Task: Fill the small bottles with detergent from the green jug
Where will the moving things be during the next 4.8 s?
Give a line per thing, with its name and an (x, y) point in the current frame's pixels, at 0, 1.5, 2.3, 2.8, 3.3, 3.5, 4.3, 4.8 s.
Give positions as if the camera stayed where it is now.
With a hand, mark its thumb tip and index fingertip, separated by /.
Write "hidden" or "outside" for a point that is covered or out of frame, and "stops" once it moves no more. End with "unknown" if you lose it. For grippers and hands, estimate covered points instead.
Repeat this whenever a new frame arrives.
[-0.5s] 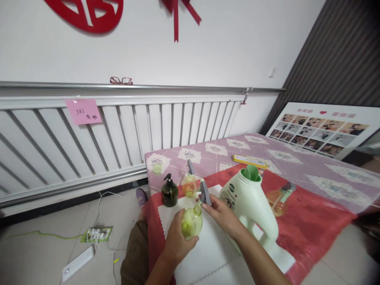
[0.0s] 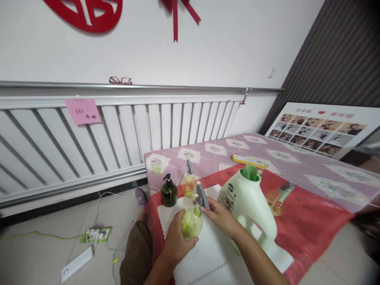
round yellow-green bottle: (191, 223) (188, 228) (194, 223) (193, 228) (194, 228) (195, 227) (194, 225) (194, 212)
gray spray head with pale green trigger: (202, 196) (194, 211) (192, 210) (194, 212) (193, 212) (194, 212) (193, 210) (200, 199)
left hand: (192, 238)/(183, 210) (187, 241)/(183, 211) (195, 219)/(191, 211) (193, 221)/(196, 210) (195, 221)/(195, 210) (195, 220)/(196, 210) (193, 219)/(196, 209) (169, 210)/(164, 199)
right hand: (199, 207)/(195, 203) (190, 217)/(196, 215) (190, 219)/(194, 214) (189, 220)/(190, 211) (190, 220)/(192, 212) (190, 220)/(191, 212) (186, 227)/(187, 212) (189, 219)/(196, 202)

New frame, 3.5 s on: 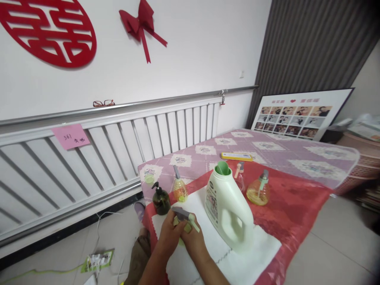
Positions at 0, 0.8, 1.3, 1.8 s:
round yellow-green bottle: (183, 228) (183, 227) (185, 214) (176, 205)
gray spray head with pale green trigger: (182, 214) (181, 212) (189, 200) (179, 192)
left hand: (183, 221)/(183, 212) (182, 220)/(184, 211) (161, 217)/(156, 207) (164, 208)/(152, 194)
right hand: (179, 222)/(179, 214) (176, 230)/(176, 215) (181, 222)/(186, 204) (173, 212)/(175, 198)

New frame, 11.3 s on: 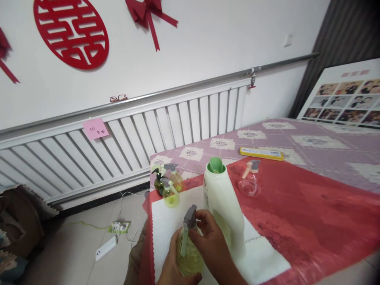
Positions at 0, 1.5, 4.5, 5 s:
right hand: (187, 227)/(192, 218) (187, 226)/(189, 216) (183, 233)/(183, 225) (229, 223)/(241, 214)

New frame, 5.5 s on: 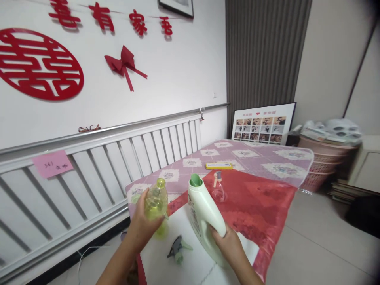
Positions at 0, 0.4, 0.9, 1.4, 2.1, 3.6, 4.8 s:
ribbed yellow bottle: (156, 201) (170, 184) (174, 179) stops
left hand: (160, 213)/(148, 188) (169, 196)/(165, 173) (171, 190)/(172, 169) (172, 190)/(175, 169) (172, 188)/(176, 169) (169, 188)/(176, 169) (167, 184)/(177, 166)
right hand: (212, 226)/(210, 220) (214, 227)/(210, 220) (215, 229)/(210, 220) (215, 229)/(210, 221) (217, 229)/(214, 221) (225, 226)/(220, 221) (225, 227)/(219, 221)

